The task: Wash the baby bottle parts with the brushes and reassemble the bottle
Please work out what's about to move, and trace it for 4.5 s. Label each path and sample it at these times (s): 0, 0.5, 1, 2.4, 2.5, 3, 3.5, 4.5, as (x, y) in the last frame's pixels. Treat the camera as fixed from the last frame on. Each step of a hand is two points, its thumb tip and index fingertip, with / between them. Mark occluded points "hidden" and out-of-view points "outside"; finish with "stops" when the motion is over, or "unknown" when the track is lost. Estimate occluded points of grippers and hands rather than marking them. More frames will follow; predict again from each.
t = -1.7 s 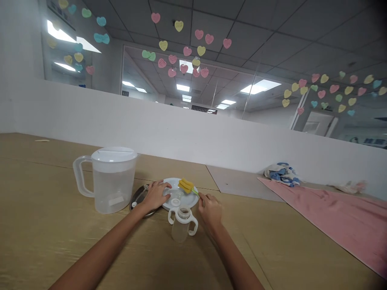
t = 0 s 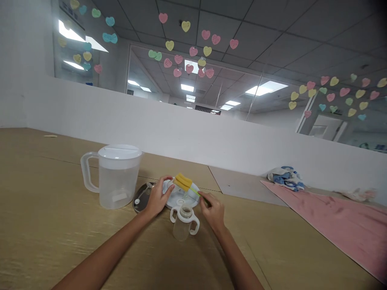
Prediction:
yellow sponge brush with green handle: (190, 188) (187, 195) (184, 194) (194, 185) (193, 185) (193, 186) (191, 191) (187, 193)
clear dome bottle cap: (169, 185) (168, 187) (166, 191) (152, 190) stops
left hand: (172, 185)/(171, 179) (170, 188)/(169, 179) (168, 185)/(171, 186) (176, 188)/(181, 186) (183, 194)/(185, 193) (184, 197)/(185, 193) (173, 190)/(174, 184) (163, 182)/(159, 175)

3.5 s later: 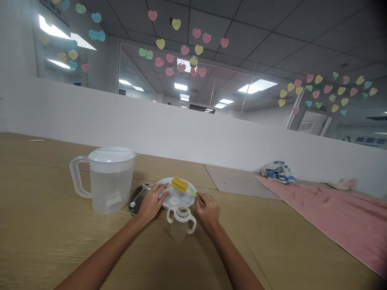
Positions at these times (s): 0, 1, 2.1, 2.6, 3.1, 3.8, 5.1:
white bottle collar ring: (174, 201) (174, 201) (174, 201) (170, 196) (163, 186) (164, 185) hidden
left hand: (168, 191)/(170, 184) (159, 182)/(154, 176) (173, 197)/(174, 201) (174, 199)/(171, 199) (163, 182)/(164, 180) (166, 187)/(165, 179) unknown

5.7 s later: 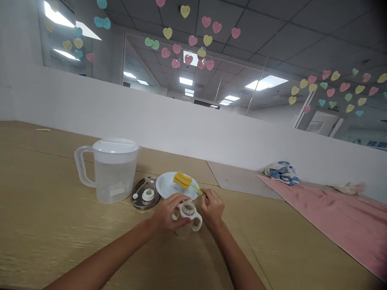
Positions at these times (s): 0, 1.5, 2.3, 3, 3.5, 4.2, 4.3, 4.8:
yellow sponge brush with green handle: (190, 184) (186, 188) (188, 189) (206, 187) (201, 190) (202, 185) stops
clear baby bottle with white handles: (186, 218) (157, 186) (160, 178) (174, 195) (181, 211) (179, 215) stops
clear bottle straw with disc and white weight: (140, 189) (140, 189) (140, 189) (140, 189) (140, 189) (140, 189) (141, 188) (145, 181)
left hand: (190, 220)/(191, 201) (170, 187)/(168, 174) (165, 183)/(174, 176) (178, 195)/(172, 181) (188, 217)/(185, 198) (160, 182)/(164, 179) (151, 179)/(154, 178) (146, 189)/(145, 192)
right hand: (206, 194)/(200, 191) (200, 195)/(198, 190) (204, 193)/(201, 193) (212, 199)/(211, 191) (206, 203)/(204, 197) (194, 196)/(191, 192) (191, 198)/(188, 193) (189, 198)/(186, 202)

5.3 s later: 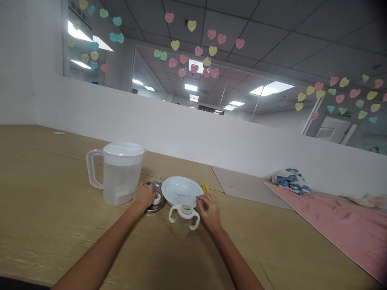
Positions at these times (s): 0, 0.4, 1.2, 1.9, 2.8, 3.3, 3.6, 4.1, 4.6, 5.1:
clear bottle straw with disc and white weight: (156, 179) (158, 175) (173, 191) (173, 191) (171, 194) (171, 191) (172, 190) (172, 191) (174, 192) (174, 194)
thin wire straw brush: (186, 196) (188, 197) (189, 195) (186, 178) hidden hidden hidden (177, 184) (182, 178) (190, 181)
left hand: (152, 191)/(151, 195) (154, 180)/(157, 179) (178, 193)/(177, 198) (176, 193)/(177, 198) (176, 193)/(176, 198) (175, 190)/(176, 194) (175, 191)/(176, 194) (176, 191)/(177, 196) (178, 193)/(182, 195) (178, 193)/(179, 200)
right hand: (198, 199)/(196, 199) (200, 199)/(198, 199) (201, 193)/(198, 188) (200, 163)/(194, 171) (171, 184)/(176, 193) (173, 187)/(174, 193) (172, 183)/(172, 188) (173, 180)/(174, 185) (185, 166)/(185, 173) (202, 169)/(199, 175)

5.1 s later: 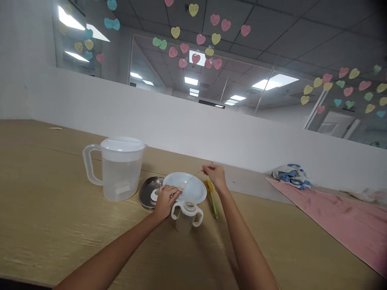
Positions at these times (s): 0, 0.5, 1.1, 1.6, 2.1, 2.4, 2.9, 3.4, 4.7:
white bottle collar ring: (155, 195) (155, 195) (155, 195) (156, 191) (156, 188) (157, 185) (172, 185) (181, 183) (190, 182)
clear bottle straw with disc and white weight: (177, 191) (179, 187) (182, 179) (187, 176) (193, 173) (193, 183) (190, 209) stops
thin wire straw brush: (193, 177) hidden hidden (180, 193) (180, 192) hidden hidden hidden hidden
left hand: (181, 190)/(182, 197) (181, 191)/(182, 196) (172, 186)/(176, 180) (158, 191)/(163, 187) (159, 193)/(164, 183) (153, 185)/(154, 173) (168, 182)/(168, 178) (177, 189)/(179, 185) (179, 186)/(180, 186)
right hand: (205, 165)/(202, 171) (183, 191)/(182, 185) (184, 181)/(181, 178) (186, 201)/(186, 201) (196, 161)/(188, 166) (194, 170)/(190, 179) (193, 197)/(188, 197) (179, 191)/(174, 184) (184, 194)/(187, 180)

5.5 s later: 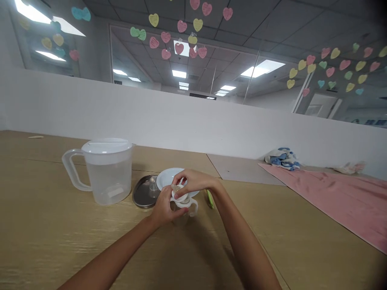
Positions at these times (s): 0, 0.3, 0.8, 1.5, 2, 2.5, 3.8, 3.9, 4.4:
clear dome bottle cap: (153, 188) (153, 188) (153, 188) (153, 188) hidden hidden (182, 190) stops
left hand: (186, 207)/(181, 190) (188, 207)/(183, 191) (187, 206)/(182, 192) (188, 206)/(182, 187) (171, 192)/(170, 180) unknown
right hand: (176, 199)/(175, 192) (188, 198)/(182, 193) (179, 195)/(184, 189) (179, 201)/(180, 188) (173, 197)/(180, 186) (170, 191)/(178, 185) (187, 204)/(177, 188) (186, 205)/(177, 187) (183, 202)/(175, 185)

